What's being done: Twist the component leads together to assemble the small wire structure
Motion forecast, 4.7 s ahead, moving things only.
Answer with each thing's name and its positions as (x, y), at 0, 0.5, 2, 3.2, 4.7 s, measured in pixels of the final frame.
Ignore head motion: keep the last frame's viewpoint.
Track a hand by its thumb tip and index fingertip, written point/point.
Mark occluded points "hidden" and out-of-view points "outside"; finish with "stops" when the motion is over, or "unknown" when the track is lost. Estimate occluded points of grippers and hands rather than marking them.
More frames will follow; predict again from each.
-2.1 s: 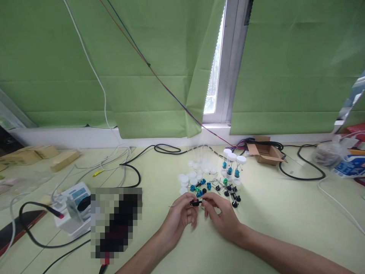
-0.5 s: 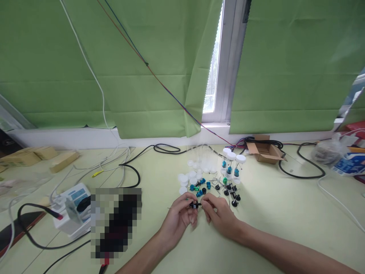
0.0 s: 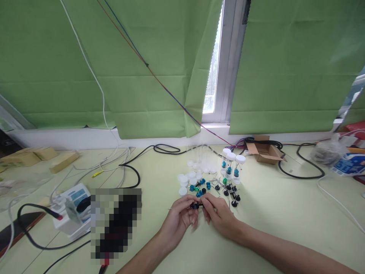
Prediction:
right hand: (204, 199)/(202, 211) (201, 203)/(199, 207) (202, 200)/(201, 211) (202, 201)/(206, 217) (202, 201)/(206, 218)

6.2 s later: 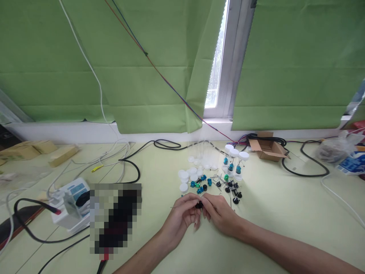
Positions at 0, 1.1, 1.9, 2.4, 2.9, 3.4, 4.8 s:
right hand: (203, 198)/(207, 214) (202, 199)/(207, 214) (202, 199)/(207, 214) (202, 199)/(207, 214) (202, 199)/(208, 214) (202, 199)/(207, 214) (203, 201)/(198, 206)

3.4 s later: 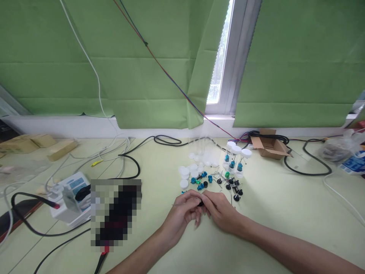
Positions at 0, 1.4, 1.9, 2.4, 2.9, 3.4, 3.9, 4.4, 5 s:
right hand: (202, 196)/(207, 210) (203, 198)/(198, 202) (202, 197)/(204, 209) (202, 197)/(207, 211) stops

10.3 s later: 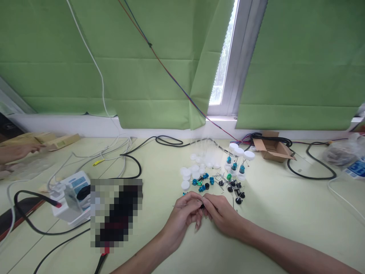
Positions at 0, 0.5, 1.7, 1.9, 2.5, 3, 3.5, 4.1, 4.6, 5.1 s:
left hand: (202, 200)/(203, 204) (202, 200)/(204, 204) (202, 199)/(204, 204) (202, 201)/(203, 204) (196, 198)/(199, 199) (198, 199)/(201, 200) (197, 197)/(199, 198) (196, 197)/(199, 197) (198, 199)/(200, 200) (198, 198)/(200, 201)
right hand: (203, 199)/(209, 214) (203, 199)/(209, 215) (203, 199)/(209, 215) (203, 199)/(209, 215) (203, 203)/(199, 203) (205, 199)/(202, 211) (205, 200)/(201, 203) (203, 205)/(200, 203) (204, 198)/(204, 212) (204, 198)/(210, 217)

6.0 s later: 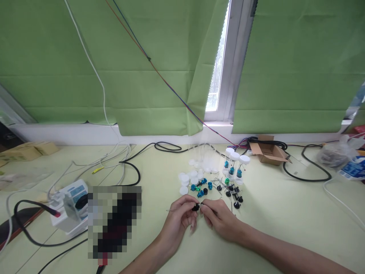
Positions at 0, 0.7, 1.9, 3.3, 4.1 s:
right hand: (202, 205)/(209, 221) (202, 206)/(211, 223) (207, 200)/(209, 208) (204, 204)/(210, 226) (203, 205)/(210, 225)

